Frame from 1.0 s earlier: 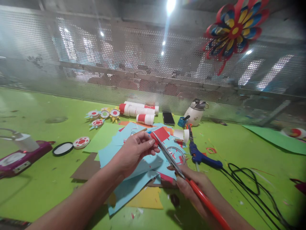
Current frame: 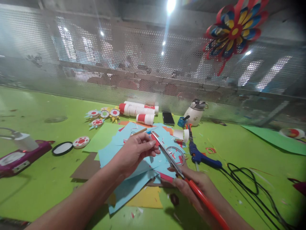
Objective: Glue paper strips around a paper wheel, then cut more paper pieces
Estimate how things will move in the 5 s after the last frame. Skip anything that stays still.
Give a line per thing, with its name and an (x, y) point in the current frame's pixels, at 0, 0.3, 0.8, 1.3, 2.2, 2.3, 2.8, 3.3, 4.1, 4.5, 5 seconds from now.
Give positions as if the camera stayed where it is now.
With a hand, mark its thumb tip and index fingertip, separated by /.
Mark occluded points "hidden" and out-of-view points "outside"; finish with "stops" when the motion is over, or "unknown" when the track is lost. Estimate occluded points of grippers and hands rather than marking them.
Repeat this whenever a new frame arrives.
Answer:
small red paper piece: (154, 139) (154, 138) (153, 137) (153, 135) (152, 139) (152, 139) (152, 140) (153, 139) (145, 133) stops
left hand: (159, 143)/(153, 144) (158, 140)/(153, 144) (156, 138)/(150, 141) (156, 138)/(154, 141) (154, 136)/(153, 142) (152, 133)/(153, 141) (150, 132)/(153, 141) (156, 140)/(155, 145) (146, 129)/(145, 133) stops
right hand: (173, 178)/(167, 183) (174, 175)/(167, 178) (177, 173)/(169, 179) (176, 174)/(168, 174) (174, 175)/(167, 177) (174, 176)/(167, 178) (174, 176)/(168, 181) (173, 177)/(170, 179) (172, 179)/(168, 182) (171, 178)/(163, 180) (171, 180)/(163, 171)

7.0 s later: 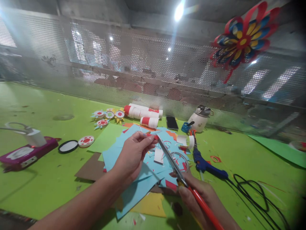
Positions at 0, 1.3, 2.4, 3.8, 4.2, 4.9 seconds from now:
left hand: (156, 136)/(150, 140) (156, 137)/(150, 140) (157, 136)/(152, 139) (163, 141)/(158, 144) stops

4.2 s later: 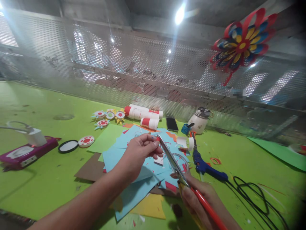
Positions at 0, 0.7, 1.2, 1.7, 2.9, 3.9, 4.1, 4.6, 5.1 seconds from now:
red-handled scissors: (186, 183) (188, 182) (192, 176) (198, 179) (204, 182) (184, 185) (184, 187) (186, 190) hidden
small red paper piece: (157, 139) (158, 139) (166, 150) (179, 189) (182, 178) (151, 136) (152, 137) (154, 140) (153, 139)
left hand: (163, 142)/(158, 144) (162, 142)/(158, 144) (167, 151)/(165, 156) (185, 187)/(178, 178) (185, 174)/(181, 182) (150, 131)/(150, 134) (151, 132)/(150, 136) (155, 135)/(153, 139) (154, 133)/(152, 138)
right hand: (180, 184)/(170, 180) (181, 183)/(170, 176) (184, 178)/(177, 172) (183, 183)/(179, 169) (185, 179)/(187, 179) (177, 189)/(169, 182) (177, 193)/(170, 185) (180, 201)/(170, 184) unknown

